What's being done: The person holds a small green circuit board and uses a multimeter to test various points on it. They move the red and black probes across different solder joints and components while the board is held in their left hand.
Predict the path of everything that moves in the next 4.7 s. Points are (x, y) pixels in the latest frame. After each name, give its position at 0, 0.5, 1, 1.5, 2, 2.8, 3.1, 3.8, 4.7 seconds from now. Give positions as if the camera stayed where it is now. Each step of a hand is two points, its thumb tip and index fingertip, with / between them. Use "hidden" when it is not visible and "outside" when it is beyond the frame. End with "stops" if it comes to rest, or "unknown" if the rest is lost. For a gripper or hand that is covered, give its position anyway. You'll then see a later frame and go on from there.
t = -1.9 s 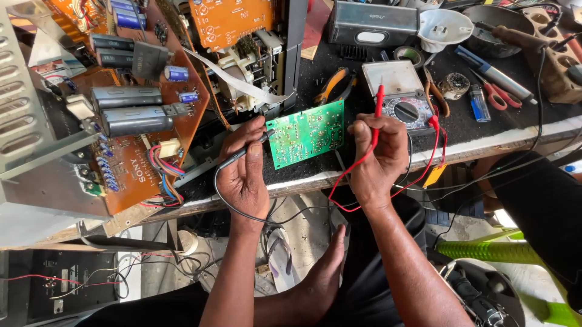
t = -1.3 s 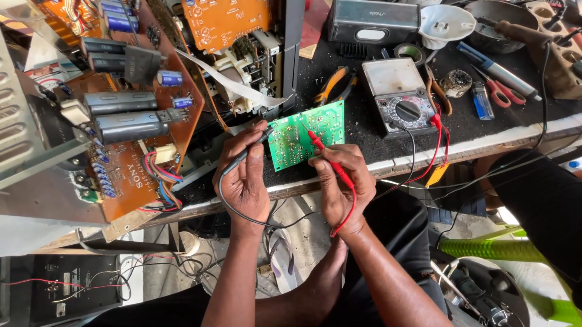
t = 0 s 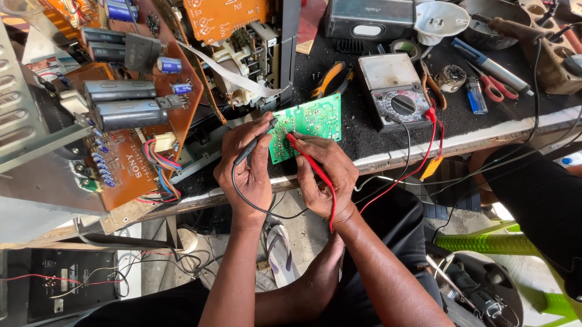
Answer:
left hand: (267, 134)/(266, 123) (266, 133)/(266, 125) (256, 133)/(259, 125) (255, 136)/(258, 125) (260, 138)/(262, 131) (261, 135)/(263, 129) (261, 135)/(263, 129) (261, 134)/(263, 129) (255, 134)/(258, 127)

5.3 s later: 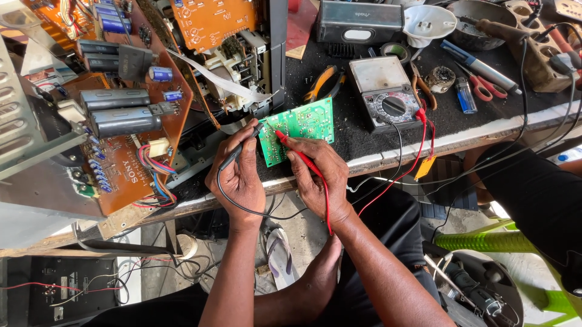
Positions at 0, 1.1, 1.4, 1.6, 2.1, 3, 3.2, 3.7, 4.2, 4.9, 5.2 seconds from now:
red multimeter probe: (299, 153) (299, 154) (299, 154) (305, 153) (305, 151) (306, 151) (305, 151) (307, 152) (316, 159) stops
right hand: (289, 154)/(288, 144) (289, 153)/(288, 143) (290, 152)/(288, 142) (295, 151)/(294, 141) (297, 149)/(294, 138) (296, 149)/(294, 139) (296, 149)/(294, 139) (297, 150)/(295, 140) (300, 156)/(303, 147) stops

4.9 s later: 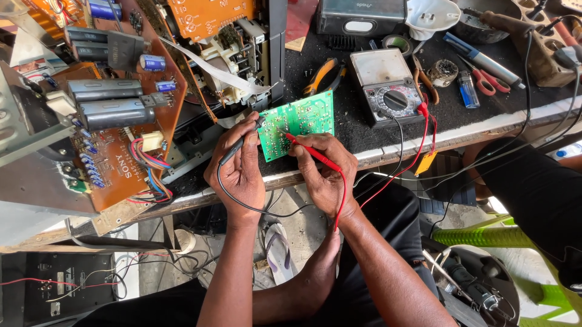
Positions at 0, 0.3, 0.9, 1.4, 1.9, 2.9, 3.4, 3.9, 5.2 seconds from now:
small green circuit board: (296, 124) (296, 124) (296, 124) (297, 124) (297, 125) (295, 116) (298, 117) (290, 113) (271, 118)
red multimeter probe: (314, 152) (315, 152) (314, 152) (315, 152) (315, 153) (356, 110) (357, 117) (348, 130) (319, 135)
black multimeter probe: (239, 143) (240, 143) (239, 143) (240, 143) (240, 143) (230, 151) (233, 145) (223, 132) (235, 140)
left hand: (252, 133)/(253, 125) (253, 132)/(255, 125) (252, 133)/(254, 125) (253, 133)/(254, 125) (253, 132)/(255, 126) (235, 147)/(241, 135) (242, 140)/(253, 133) (234, 125)/(244, 115) (242, 133)/(249, 121)
right hand: (297, 147)/(298, 141) (298, 147)/(299, 141) (298, 145)/(299, 140) (298, 147)/(300, 140) (298, 148)/(300, 141) (325, 119)/(344, 88) (325, 121)/(343, 94) (310, 135)/(329, 119) (280, 137)/(304, 134)

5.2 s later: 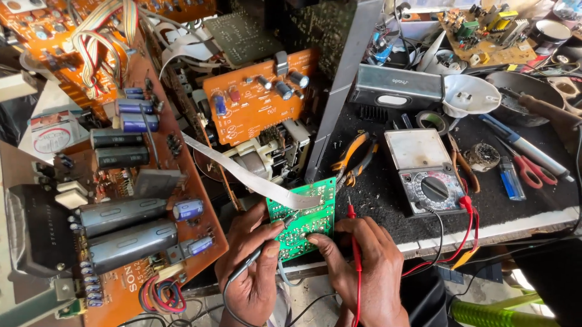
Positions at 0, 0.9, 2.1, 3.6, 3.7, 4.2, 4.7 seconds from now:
red multimeter probe: (355, 241) (376, 221) (373, 204) (371, 219) (369, 221) (371, 219) (370, 210)
right hand: (310, 238)/(336, 235) (366, 217)/(351, 208) (354, 202)/(345, 199) (356, 210)/(348, 211) (353, 212)/(345, 212) (356, 211)/(348, 206) (343, 203)/(335, 203)

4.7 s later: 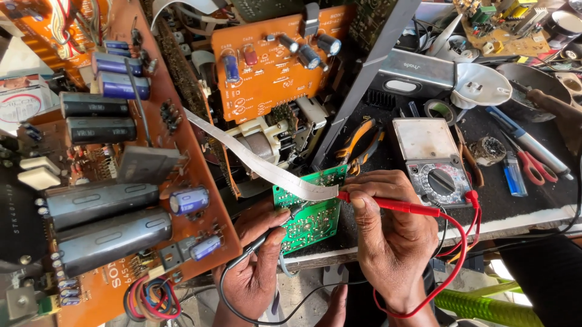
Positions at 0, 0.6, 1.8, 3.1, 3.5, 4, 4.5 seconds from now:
red multimeter probe: (389, 203) (364, 255) (354, 248) (354, 247) (355, 245) (360, 242) (360, 242)
right hand: (360, 194)/(349, 194) (340, 240)/(348, 237) (334, 227)/(344, 235) (333, 229)/(344, 235) (334, 228)/(344, 234) (341, 224)/(352, 230) (341, 226)/(351, 231)

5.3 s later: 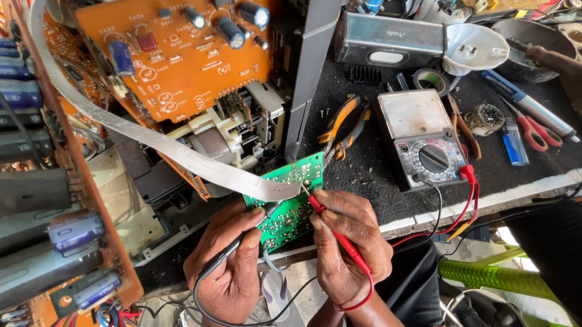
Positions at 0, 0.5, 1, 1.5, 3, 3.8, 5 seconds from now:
red multimeter probe: (338, 234) (338, 234) (338, 235) (335, 234) (335, 232) (339, 227) (348, 218)
right hand: (315, 218)/(325, 220) (317, 218)/(326, 220) (319, 218)/(327, 222) (312, 218)/(322, 222) (314, 217)/(322, 219) (318, 212)/(326, 215) (327, 205)/(331, 205)

